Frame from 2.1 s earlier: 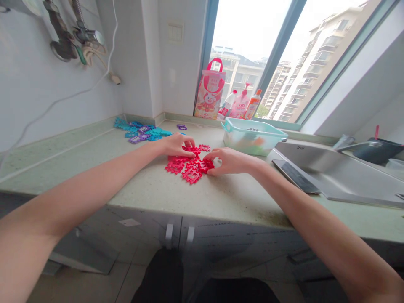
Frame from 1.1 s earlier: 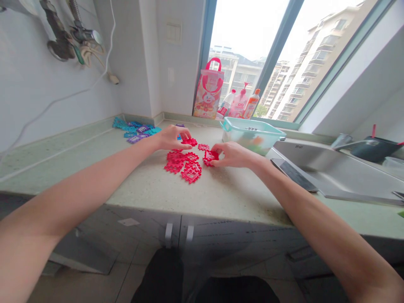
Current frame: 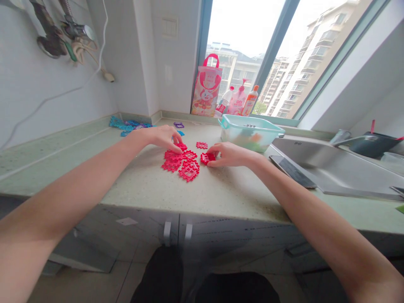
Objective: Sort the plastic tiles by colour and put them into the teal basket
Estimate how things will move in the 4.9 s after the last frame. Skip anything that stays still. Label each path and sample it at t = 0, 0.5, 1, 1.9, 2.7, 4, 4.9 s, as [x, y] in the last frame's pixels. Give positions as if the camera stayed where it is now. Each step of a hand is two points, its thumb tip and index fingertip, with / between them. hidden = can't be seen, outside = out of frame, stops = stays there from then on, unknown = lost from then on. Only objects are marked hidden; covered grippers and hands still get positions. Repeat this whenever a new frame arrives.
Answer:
bunch of red plastic tiles: [207, 158] [207, 158] [208, 158] [208, 158] [203, 150] [206, 151] [205, 155]
bunch of red plastic tiles: [181, 146] [189, 147] [188, 147] [185, 143] stops
left hand: [180, 153]/[181, 147] [193, 155]/[192, 149] [190, 152]/[190, 147] [188, 149]/[186, 143] [186, 153]/[192, 146] [186, 151]/[189, 145] [187, 151]/[189, 144]
right hand: [206, 166]/[210, 162] [206, 166]/[209, 162] [206, 166]/[209, 162] [207, 165]/[211, 162] [204, 159]/[201, 150] [204, 156]/[205, 151] [203, 163]/[201, 158]

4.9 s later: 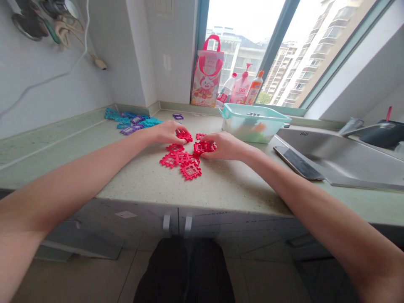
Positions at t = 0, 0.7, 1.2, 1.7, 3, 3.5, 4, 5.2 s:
bunch of red plastic tiles: [205, 147] [207, 144] [205, 146] [212, 130] [242, 106] [241, 110] [241, 111] [242, 113]
bunch of red plastic tiles: [184, 135] [184, 135] [184, 135] [184, 136] [184, 135] [184, 136] [184, 136] [196, 143]
left hand: [186, 143]/[187, 136] [186, 143]/[188, 136] [186, 143]/[187, 136] [186, 142]/[188, 136] [186, 143]/[188, 136] [186, 143]/[189, 136] [186, 143]/[189, 136] [198, 151]/[203, 130]
right hand: [202, 155]/[200, 150] [207, 151]/[202, 143] [205, 154]/[199, 144] [212, 138]/[208, 127] [240, 107]/[241, 113] [236, 115]/[241, 105] [237, 114]/[240, 114] [200, 152]/[196, 141]

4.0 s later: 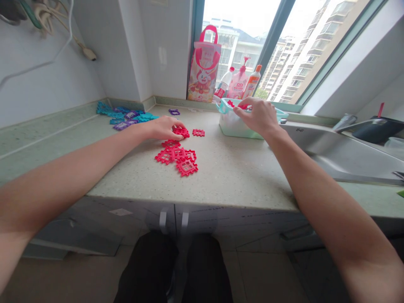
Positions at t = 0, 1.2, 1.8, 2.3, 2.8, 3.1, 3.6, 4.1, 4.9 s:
bunch of red plastic tiles: [181, 131] [193, 139] [197, 139] [201, 136] [221, 110] [227, 106] [236, 105] stops
left hand: [183, 139]/[186, 132] [195, 146]/[200, 126] [199, 149]/[204, 122] [191, 133]/[196, 132] [193, 138]/[195, 133] [195, 142]/[198, 130] [196, 139]/[198, 134] [195, 141]/[195, 140] [193, 145]/[194, 138]
right hand: [234, 109]/[237, 109] [197, 148]/[193, 137] [199, 148]/[195, 141] [204, 143]/[199, 135] [219, 119]/[218, 104] [223, 114]/[225, 97] [231, 110]/[236, 100] stops

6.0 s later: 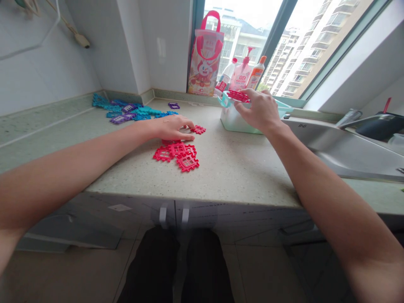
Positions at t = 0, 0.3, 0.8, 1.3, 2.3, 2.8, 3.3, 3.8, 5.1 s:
bunch of red plastic tiles: [239, 96] [238, 96] [233, 96] [233, 96] [233, 96] [233, 96] [232, 97] [233, 96] [228, 100]
right hand: [234, 104]/[236, 90] [235, 107]/[236, 91] [231, 111]/[232, 91] [230, 112]/[235, 91] [231, 113]/[233, 92] [229, 112]/[233, 92] [230, 114]/[232, 92] [231, 113]/[234, 94] [228, 112]/[234, 75]

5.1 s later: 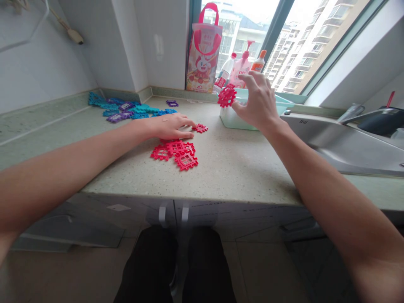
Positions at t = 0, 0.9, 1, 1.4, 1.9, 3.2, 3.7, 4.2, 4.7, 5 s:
bunch of red plastic tiles: [227, 96] [216, 127] [216, 127] [216, 127] [209, 127] [207, 126] [268, 66] [259, 89] [253, 95] hidden
right hand: [227, 109]/[233, 70] [221, 119]/[217, 116] [218, 127]/[215, 119] [219, 134]/[212, 128] [207, 137]/[202, 120] [206, 131]/[204, 130] [263, 74]/[257, 76] [260, 96]/[256, 98] [257, 96]/[254, 96] [256, 95]/[251, 90]

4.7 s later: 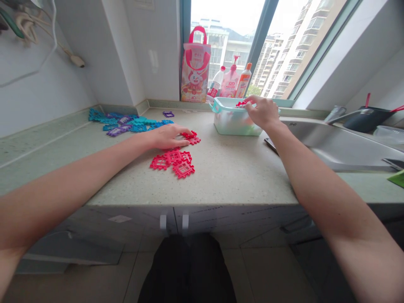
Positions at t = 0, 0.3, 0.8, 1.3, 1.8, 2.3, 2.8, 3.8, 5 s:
red square plastic tile: [193, 137] [193, 137] [193, 137] [193, 137] [194, 138] [194, 140] [195, 141] [196, 139] [203, 127]
right hand: [246, 105]/[244, 104] [245, 104]/[240, 99] [215, 120]/[204, 106] [201, 148]/[196, 138] [198, 147]/[194, 141] [199, 146]/[196, 140] [199, 145]/[196, 140] [199, 146]/[196, 143] [207, 131]/[203, 125]

